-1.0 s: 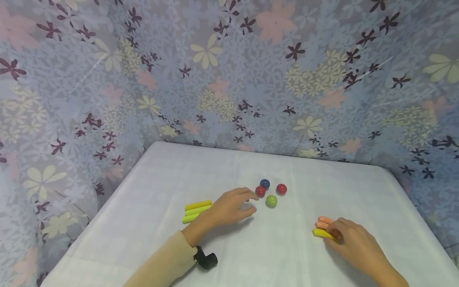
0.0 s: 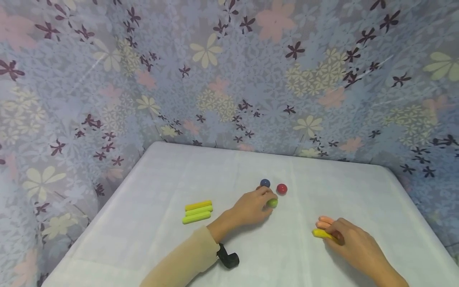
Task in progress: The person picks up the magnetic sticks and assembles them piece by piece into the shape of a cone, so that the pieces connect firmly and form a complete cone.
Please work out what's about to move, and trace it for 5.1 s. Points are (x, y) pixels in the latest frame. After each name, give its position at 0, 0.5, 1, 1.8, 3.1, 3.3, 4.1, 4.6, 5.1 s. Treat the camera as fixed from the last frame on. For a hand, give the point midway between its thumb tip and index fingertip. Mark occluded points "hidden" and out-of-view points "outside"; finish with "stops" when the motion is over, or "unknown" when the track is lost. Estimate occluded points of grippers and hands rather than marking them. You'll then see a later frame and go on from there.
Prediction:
green magnetic ball: (273, 203) (273, 213) (270, 220) (266, 227) (262, 231) (261, 232) (260, 233) (264, 238) (267, 237)
yellow curved magnetic stick: (323, 234) (320, 235) (312, 231) (287, 227) (278, 228) (277, 229) (274, 224) (264, 217) (260, 231)
left hand: (279, 203) (277, 213) (275, 220) (271, 227) (272, 231) (272, 232) (268, 235) (269, 237) (272, 237)
right hand: (331, 238) (325, 237) (316, 232) (293, 228) (283, 230) (283, 230) (287, 223) (290, 223) (296, 224)

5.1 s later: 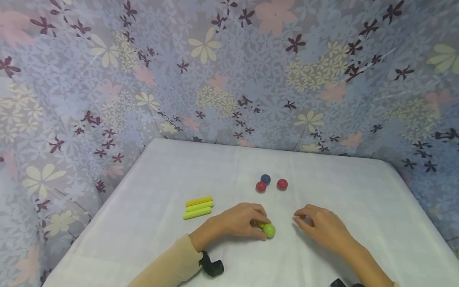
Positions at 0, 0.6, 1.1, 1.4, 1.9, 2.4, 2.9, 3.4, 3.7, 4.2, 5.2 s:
green magnetic ball: (269, 230) (270, 230) (270, 229) (271, 230) (270, 230) (270, 229) (271, 229) (271, 229) (271, 229) (267, 227) (259, 226)
yellow curved magnetic stick: (262, 225) (262, 224) (262, 224) (262, 223) (262, 223) (263, 224) (263, 223) (263, 222) (264, 223) (266, 204) (268, 206)
pink curved magnetic stick: (332, 224) (332, 224) (323, 222) (323, 230) (323, 234) (312, 230) (299, 228) (292, 229) (289, 231) (283, 233) (274, 235)
right hand: (298, 218) (319, 217) (322, 221) (321, 219) (324, 229) (318, 231) (307, 231) (300, 232) (297, 232) (291, 235) (285, 236)

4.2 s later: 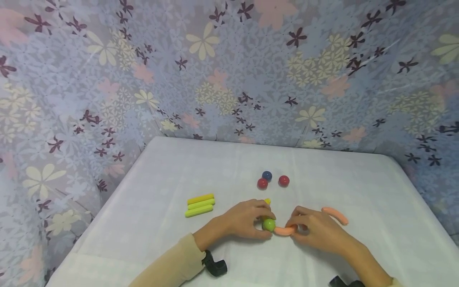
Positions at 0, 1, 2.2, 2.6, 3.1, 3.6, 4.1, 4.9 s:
green magnetic ball: (269, 225) (260, 224) (257, 220) stops
pink curved magnetic stick: (285, 231) (276, 233) (274, 233) stops
red magnetic ball: (283, 181) (283, 181) (283, 181) (283, 181) (282, 184) (282, 198) (282, 203) (280, 206)
right hand: (293, 232) (286, 233) (297, 184) (291, 178) (287, 184) (287, 197) (285, 204) (282, 191)

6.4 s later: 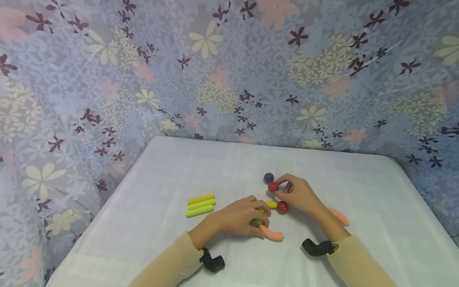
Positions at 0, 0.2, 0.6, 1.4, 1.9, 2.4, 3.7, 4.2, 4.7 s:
pink curved magnetic stick: (340, 216) (340, 216) (340, 216) (340, 216) (340, 216) (340, 216) (329, 213) (309, 211) (296, 207)
red magnetic ball: (273, 187) (279, 190) (285, 196) (288, 218) (291, 234) (290, 235) (290, 232) stops
right hand: (280, 188) (286, 191) (291, 196) (295, 219) (298, 233) (297, 234) (329, 210) (311, 211) (299, 206)

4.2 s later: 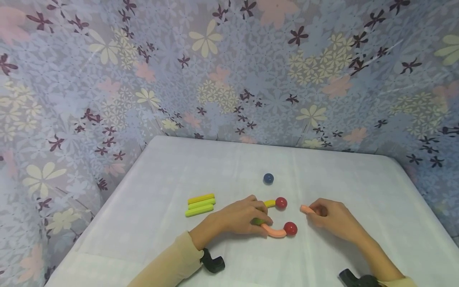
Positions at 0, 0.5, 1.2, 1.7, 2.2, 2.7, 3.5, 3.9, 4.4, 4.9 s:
pink curved magnetic stick: (273, 233) (274, 234) (274, 233) (274, 234) (274, 234) (270, 236) (261, 237) stops
pink curved magnetic stick: (309, 210) (296, 206) (293, 209) (291, 210) (291, 210) (292, 219) (288, 229) stops
red magnetic ball: (281, 203) (281, 203) (280, 202) (280, 202) (280, 202) (281, 204) (280, 210) stops
red magnetic ball: (290, 229) (291, 229) (291, 229) (292, 230) (291, 230) (287, 235) (280, 241) stops
yellow straight magnetic stick: (202, 198) (202, 198) (202, 198) (202, 198) (202, 198) (202, 198) (202, 198) (206, 199) (211, 191) (224, 187)
left hand: (275, 229) (275, 224) (274, 226) (274, 226) (275, 225) (272, 219) (220, 194) (218, 197) (217, 191) (233, 182)
right hand: (311, 210) (299, 206) (296, 206) (294, 209) (294, 208) (294, 211) (290, 218) stops

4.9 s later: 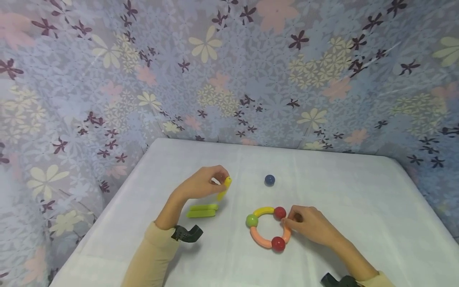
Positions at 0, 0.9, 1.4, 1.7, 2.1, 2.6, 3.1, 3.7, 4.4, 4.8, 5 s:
green magnetic ball: (252, 221) (252, 221) (252, 221) (252, 221) (251, 222) (255, 215) (258, 212) (263, 202) stops
yellow curved magnetic stick: (264, 210) (264, 210) (264, 210) (264, 210) (265, 212) (271, 213) (271, 215) (275, 208) stops
pink curved magnetic stick: (259, 239) (259, 239) (259, 239) (259, 239) (257, 241) (251, 232) (247, 226) (250, 212) (250, 211) stops
pink curved magnetic stick: (287, 231) (286, 233) (286, 233) (286, 234) (285, 235) (280, 243) (271, 247) (269, 236) (269, 236) stops
red magnetic ball: (280, 213) (280, 213) (280, 213) (280, 213) (279, 216) (285, 222) (284, 231) (283, 224) stops
red magnetic ball: (278, 244) (278, 244) (278, 244) (278, 244) (276, 246) (264, 246) (253, 241) (252, 227) (252, 227) (252, 222) (250, 222)
yellow straight magnetic stick: (224, 188) (250, 205) (252, 209) (253, 209) (253, 210) (258, 202) (261, 200) (266, 190) stops
lime green straight magnetic stick: (204, 207) (204, 207) (204, 207) (204, 207) (204, 207) (204, 207) (204, 207) (204, 207) (204, 206) (210, 200) (211, 200)
left hand: (233, 184) (255, 199) (257, 205) (259, 212) (257, 222) (259, 210) (257, 205) (224, 200) (222, 202) (225, 197) (224, 199)
right hand: (289, 221) (289, 222) (289, 223) (287, 220) (283, 214) (286, 220) (284, 229) (284, 224) stops

